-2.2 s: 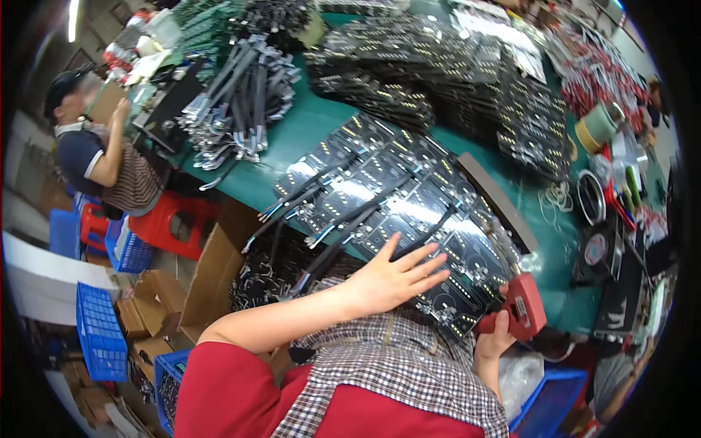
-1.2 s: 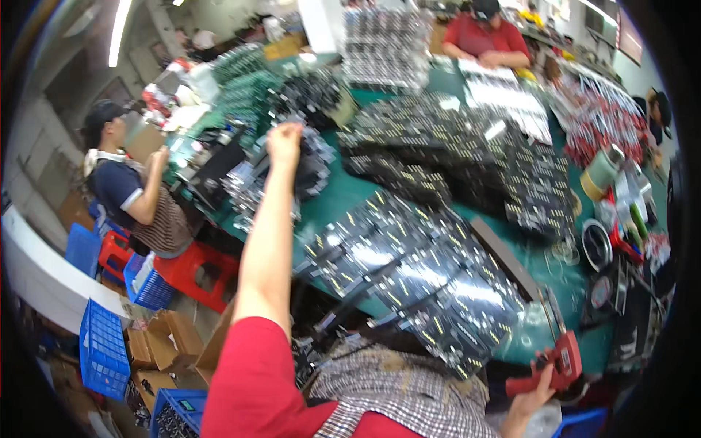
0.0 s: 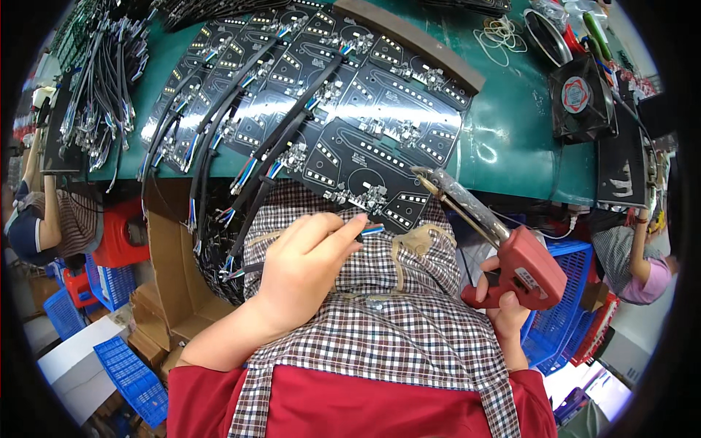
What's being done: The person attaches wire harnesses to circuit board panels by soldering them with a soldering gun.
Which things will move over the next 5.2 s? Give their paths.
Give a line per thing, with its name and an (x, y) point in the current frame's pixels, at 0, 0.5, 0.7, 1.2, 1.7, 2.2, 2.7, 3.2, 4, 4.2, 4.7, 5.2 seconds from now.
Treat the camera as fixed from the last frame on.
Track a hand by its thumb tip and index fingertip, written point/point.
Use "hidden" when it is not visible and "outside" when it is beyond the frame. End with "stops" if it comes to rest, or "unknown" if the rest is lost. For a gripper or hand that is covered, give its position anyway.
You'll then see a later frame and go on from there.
red soldering gun: (522, 261) (497, 273) (494, 270) (495, 268) (492, 269) (489, 274) (493, 276) (495, 276) (493, 276) (488, 276) (493, 280) (488, 282)
black sleeved wire harness: (301, 250) (295, 258) (290, 257) (289, 256) (290, 256) (292, 257) (292, 264) (293, 257) (293, 258) (293, 258) (296, 260) (310, 258)
left hand: (352, 244)/(358, 213) (338, 243)/(348, 219) (335, 241)/(349, 211) (334, 241)/(347, 208) (335, 242)/(348, 208) (335, 246)/(348, 211) (341, 246)/(351, 213) (337, 242)/(350, 206) (336, 244)/(357, 205) (341, 242)/(353, 209) (347, 234)/(353, 210) (348, 236)/(360, 212)
right hand: (505, 298)/(504, 241) (477, 313)/(470, 263) (475, 311)/(469, 257) (458, 298)/(464, 270) (456, 292)/(463, 269) (456, 305)/(469, 268) (459, 295)/(462, 279) (462, 295)/(465, 280) (458, 297)/(462, 279) (456, 295)/(459, 279) (458, 300)/(464, 280) (454, 305)/(459, 284)

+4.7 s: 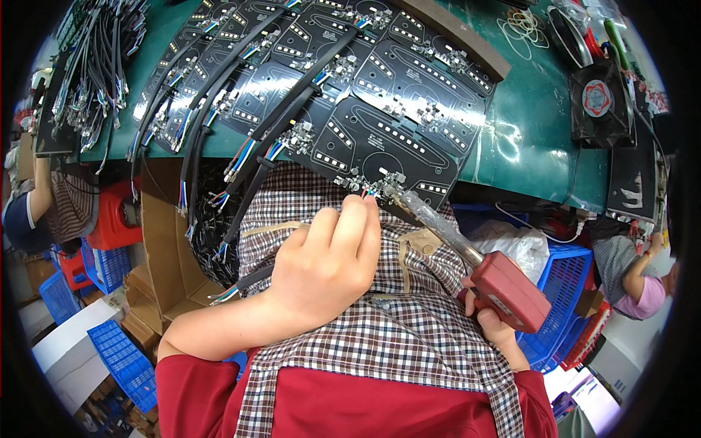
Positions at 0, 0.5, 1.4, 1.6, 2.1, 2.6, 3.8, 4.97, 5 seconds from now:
red soldering gun: (499, 283) (494, 284) (538, 259) (551, 234) (563, 218) (561, 215) (523, 239) stops
black sleeved wire harness: (296, 254) (311, 252) (303, 255) (318, 271) (318, 271) hidden hidden hidden hidden
black sleeved wire harness: hidden hidden hidden hidden (80, 65) (325, 166) (350, 182) (365, 187) (366, 187)
left hand: (354, 228)/(362, 202) (354, 230)/(369, 204) (364, 254)/(376, 211) (144, 21)/(135, 12) (110, 23)/(109, 25) (391, 157)/(410, 122) (393, 167)/(406, 133) (388, 179)/(401, 138) (389, 178)/(401, 138)
right hand: (462, 301)/(470, 280) (458, 305)/(464, 284) (514, 282)/(516, 246) (537, 260)/(539, 224) (548, 245)/(544, 206) (547, 250)/(529, 203) (490, 269)/(503, 226) (486, 270)/(501, 232) (486, 269)/(501, 232)

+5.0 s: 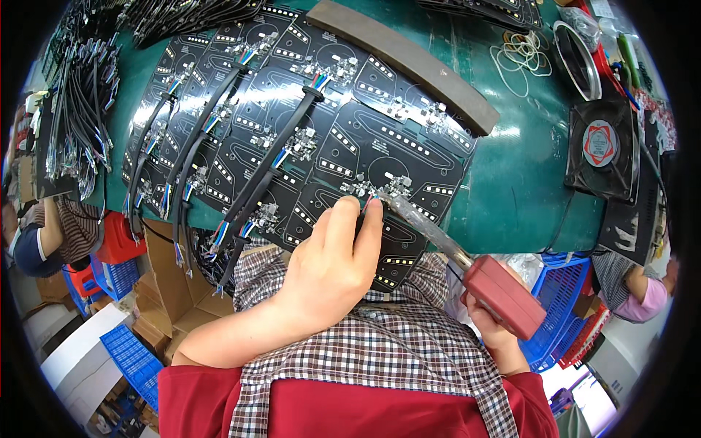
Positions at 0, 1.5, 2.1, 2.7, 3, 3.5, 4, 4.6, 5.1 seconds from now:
red soldering gun: (494, 287) (490, 294) (500, 285) (493, 291) (507, 277) (499, 287) (544, 276) (553, 254) (545, 236)
black sleeved wire harness: (334, 254) (339, 253) (341, 255) (342, 254) (340, 254) (346, 255) (329, 255) (321, 275) hidden
black sleeved wire harness: hidden hidden hidden hidden hidden hidden hidden (83, 104) (297, 190)
left hand: (358, 242)/(369, 205) (372, 232)/(380, 207) (377, 233)/(380, 206) (369, 232)/(378, 202) (377, 229)/(376, 203) (373, 229)/(376, 201) (360, 237)/(367, 198) (109, 58)/(102, 62) (371, 165)/(396, 138)
right hand: (457, 310)/(477, 274) (454, 315)/(477, 276) (461, 310)/(466, 292) (455, 317)/(474, 279) (481, 319)/(489, 253) (462, 311)/(480, 275) (521, 304)/(525, 257) (533, 277)/(539, 243) (525, 272)/(525, 220)

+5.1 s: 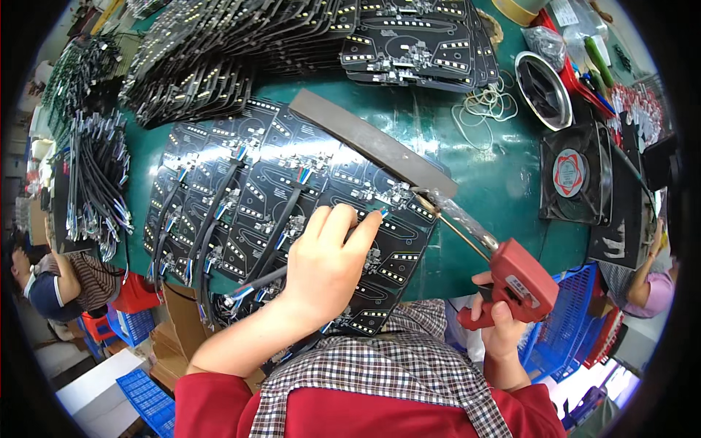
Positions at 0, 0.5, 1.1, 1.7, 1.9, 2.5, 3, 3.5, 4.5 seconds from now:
red soldering gun: (517, 272) (500, 267) (500, 268) (501, 268) (506, 271) (504, 272) (504, 270) (501, 274) (488, 290)
black sleeved wire harness: (298, 263) (318, 265) (321, 266) (323, 265) (327, 269) stops
left hand: (356, 236)/(373, 214) (365, 244)/(376, 207) (368, 237)/(376, 211) (366, 242)/(376, 204) (366, 242)/(378, 206) (365, 248)/(380, 207) (366, 244)/(376, 208) (370, 242)/(381, 208) (372, 237)/(382, 207)
right hand: (497, 307)/(500, 259) (480, 307)/(472, 275) (477, 305)/(473, 274) (476, 309)/(481, 256) (478, 310)/(487, 254) (476, 312)/(485, 259) (481, 310)/(484, 255) (473, 314)/(480, 268) (458, 312)/(479, 270)

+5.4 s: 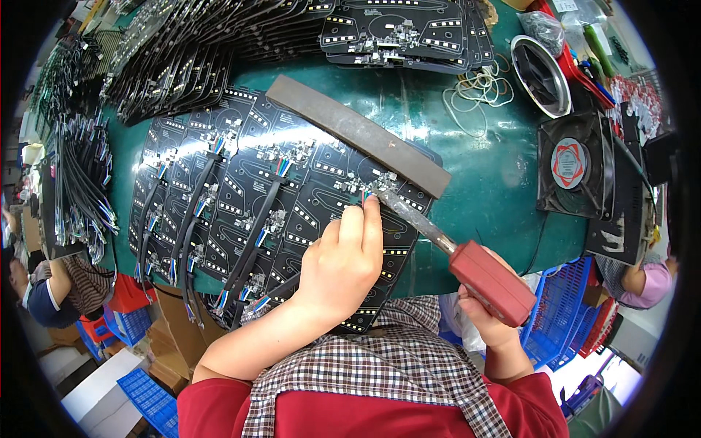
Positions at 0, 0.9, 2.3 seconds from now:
red soldering gun: (482, 273) (534, 318) (562, 328)
black circuit board panel: (274, 203) (274, 203) (226, 195)
long gray metal bar: (360, 132) (361, 144) (506, 202)
black sleeved wire harness: (318, 263) (315, 243) (253, 226)
left hand: (360, 232)/(367, 198) (334, 133)/(352, 127) (284, 287)/(278, 248)
right hand: (451, 302)/(475, 252) (509, 333)/(526, 308) (547, 340)/(559, 310)

